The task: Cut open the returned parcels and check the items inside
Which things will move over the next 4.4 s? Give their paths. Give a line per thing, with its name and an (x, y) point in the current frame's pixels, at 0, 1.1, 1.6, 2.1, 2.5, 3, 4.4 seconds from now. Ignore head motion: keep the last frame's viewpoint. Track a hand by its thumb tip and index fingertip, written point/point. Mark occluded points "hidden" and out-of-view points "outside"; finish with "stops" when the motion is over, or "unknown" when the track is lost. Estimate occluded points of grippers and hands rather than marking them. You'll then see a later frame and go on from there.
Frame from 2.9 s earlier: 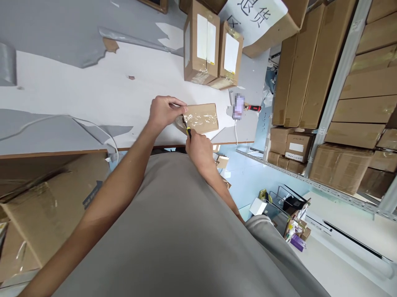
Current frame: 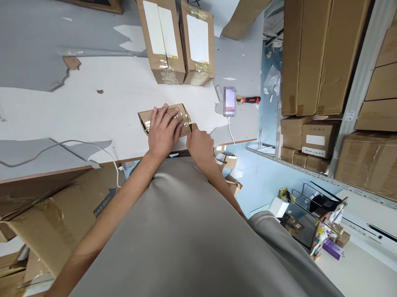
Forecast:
small taped cardboard parcel: (165, 121) (164, 125) (144, 134) (168, 129) (165, 135) (167, 131) (166, 130)
yellow and black utility knife: (190, 126) (196, 140) (190, 126) (199, 126) (195, 129) (158, 139) (204, 128)
left hand: (184, 124)/(185, 118) (180, 127)/(182, 121) (136, 142)/(136, 138) unknown
right hand: (192, 134)/(192, 129) (196, 143)/(194, 136) (185, 120)/(183, 122) (195, 126)/(195, 126) (193, 134)/(190, 122) (160, 142)/(155, 134) (205, 130)/(202, 128)

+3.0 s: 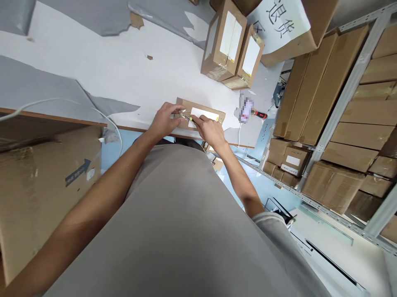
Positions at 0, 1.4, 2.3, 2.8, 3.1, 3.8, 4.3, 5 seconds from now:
small taped cardboard parcel: (200, 116) (198, 115) (204, 113) stops
yellow and black utility knife: (193, 120) (224, 125) (223, 116) (223, 117) (205, 124) (197, 122) (195, 118) (221, 129)
left hand: (183, 119)/(184, 110) (182, 111)/(177, 104) unknown
right hand: (197, 123)/(190, 115) (225, 126)/(221, 124) (225, 117)/(219, 110) (224, 118)/(220, 110) (204, 123)/(202, 116) (195, 121)/(196, 116) (194, 121)/(193, 119) (220, 128)/(215, 130)

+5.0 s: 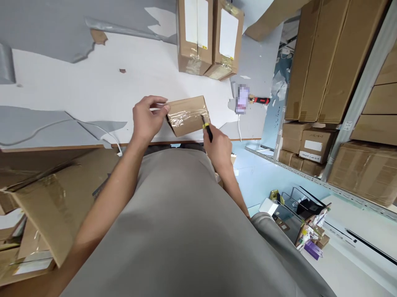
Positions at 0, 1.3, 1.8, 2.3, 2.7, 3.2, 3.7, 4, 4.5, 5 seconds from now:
small taped cardboard parcel: (188, 116) (187, 111) (188, 114) (192, 119) (185, 116) (161, 116) (184, 115) (184, 115) (185, 110) (185, 107)
yellow and black utility knife: (207, 129) (205, 113) (214, 126) (211, 121) (231, 123) (219, 114) stops
white foam wrapping sleeve: hidden hidden hidden hidden hidden (172, 117) (185, 116) (186, 116) (186, 112) (186, 111)
left hand: (169, 104)/(166, 101) (206, 118)/(204, 112) (205, 119)/(205, 116) (207, 125)/(209, 122) (198, 122)/(197, 114) (140, 127)/(139, 114) (143, 102)/(148, 118) (150, 102)/(150, 118) (153, 105)/(153, 117) (172, 115)/(171, 122)
right hand: (204, 129)/(201, 130) (207, 118)/(206, 115) (216, 129)/(214, 121) (213, 127)/(210, 127) (228, 124)/(228, 118) (207, 114)/(205, 112) (207, 116)/(204, 115) (207, 116)/(206, 116) (203, 108)/(205, 97) (203, 89)/(203, 97)

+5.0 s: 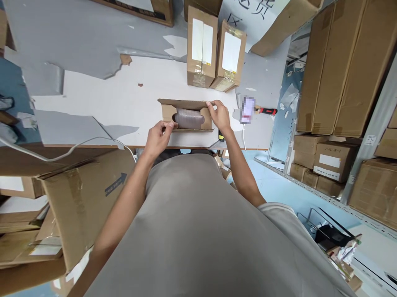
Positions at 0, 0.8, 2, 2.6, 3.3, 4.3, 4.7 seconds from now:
small taped cardboard parcel: (186, 116) (186, 113) (187, 122) (199, 139) stops
white foam wrapping sleeve: (189, 119) (189, 119) (187, 124) (196, 118) (183, 117) (168, 137) (217, 121)
pink packet with colorful picture: hidden hidden hidden (204, 104) (201, 120) (185, 135) (160, 118)
left hand: (174, 122)/(174, 128) (174, 118)/(172, 128) (182, 124)/(173, 128) (171, 116)/(170, 107) (150, 118)/(137, 88) (164, 148)/(162, 136) (150, 119)/(144, 122)
right hand: (205, 99)/(207, 107) (204, 100)/(205, 106) (189, 123)/(186, 123) (216, 128)/(222, 134) (204, 143)/(210, 142) (190, 153)/(197, 152) (238, 144)/(230, 137)

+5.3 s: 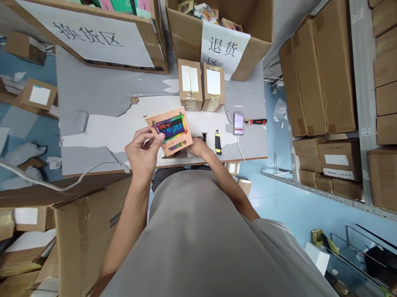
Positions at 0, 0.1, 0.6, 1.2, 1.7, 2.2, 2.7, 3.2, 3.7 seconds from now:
pink packet with colorful picture: (171, 131) (171, 129) (196, 126) (211, 113) (206, 125) (199, 117) (207, 116) (207, 117) outside
left hand: (166, 133)/(159, 138) (166, 132)/(160, 137) (190, 124)/(184, 120) (196, 120)/(190, 127) (200, 122)/(197, 120) (198, 121)/(186, 123) (182, 117)/(183, 121) (197, 125)/(195, 122) outside
right hand: (186, 143)/(182, 143) (190, 142)/(184, 141) (206, 130)/(202, 129) (220, 127)/(221, 131) (203, 136)/(198, 140) (192, 141)/(199, 125) (216, 128)/(212, 123) (213, 129)/(210, 126) (220, 65)/(218, 58)

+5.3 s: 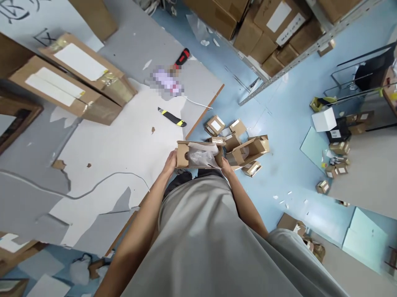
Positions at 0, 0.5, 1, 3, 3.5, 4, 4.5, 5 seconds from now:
cardboard parcel with white labels: (65, 91) (65, 91) (65, 91) (151, 153) stops

